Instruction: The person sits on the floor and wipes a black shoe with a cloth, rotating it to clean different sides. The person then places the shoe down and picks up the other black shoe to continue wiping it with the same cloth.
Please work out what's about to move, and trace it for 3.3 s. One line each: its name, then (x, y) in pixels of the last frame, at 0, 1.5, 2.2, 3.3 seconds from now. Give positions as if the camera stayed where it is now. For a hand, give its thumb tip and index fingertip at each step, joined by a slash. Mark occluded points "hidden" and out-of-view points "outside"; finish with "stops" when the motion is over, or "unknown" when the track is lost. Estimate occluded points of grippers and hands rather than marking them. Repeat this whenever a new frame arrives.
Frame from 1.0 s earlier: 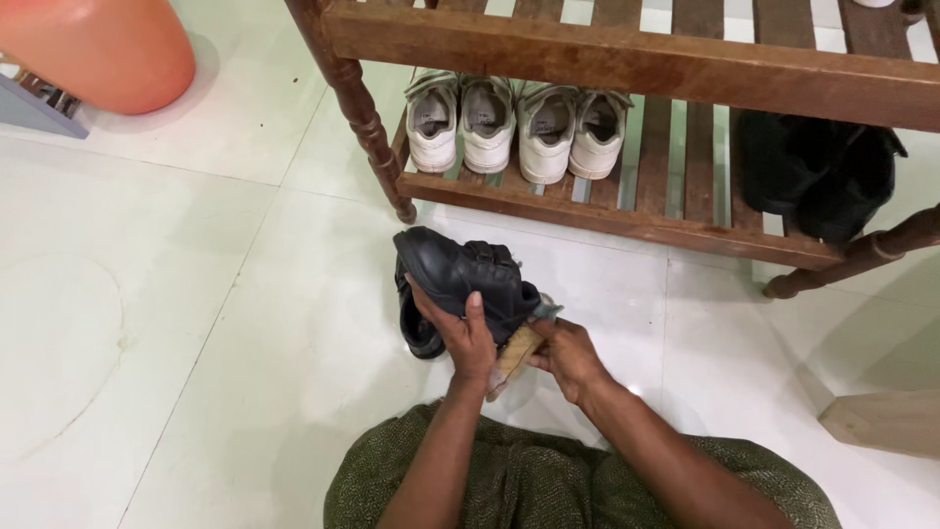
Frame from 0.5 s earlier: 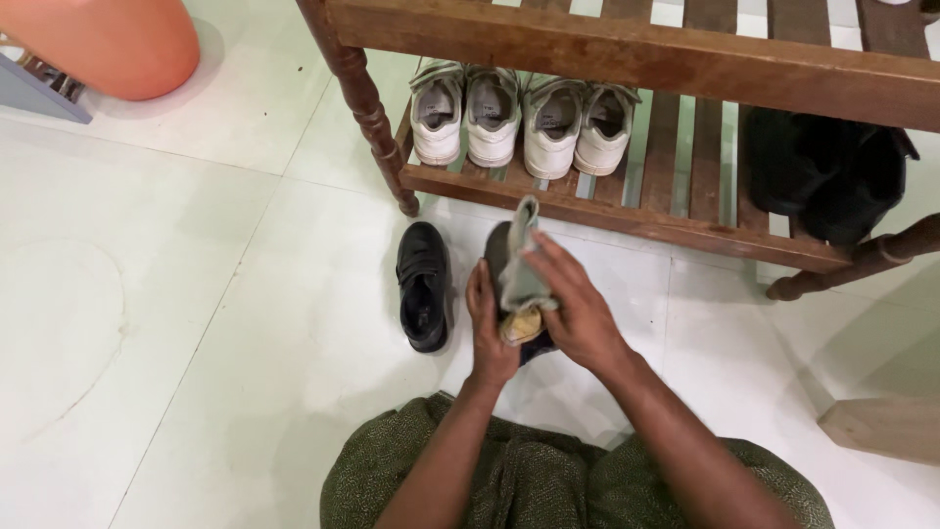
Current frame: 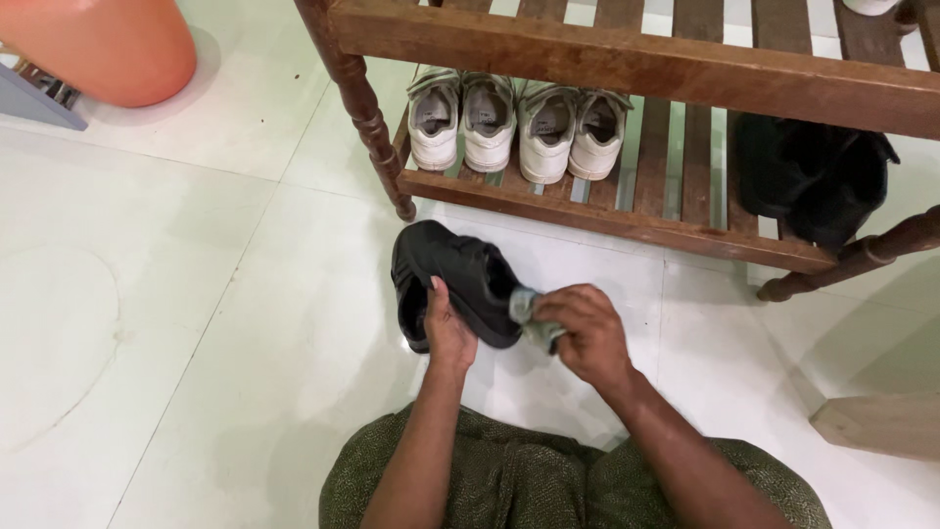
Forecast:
black shoe: (461, 281) (525, 318) (494, 308) (533, 291)
black shoe: (410, 306) (410, 306) (410, 306) (529, 304)
grey and tan cloth: (533, 316) (543, 268) (606, 339) (607, 345)
left hand: (430, 281)/(451, 260) (503, 298)/(515, 282) (470, 294)/(468, 286) (486, 320)/(458, 293)
right hand: (564, 320)/(532, 317) (553, 283)/(546, 260) (542, 363)/(530, 284) (508, 367)/(518, 305)

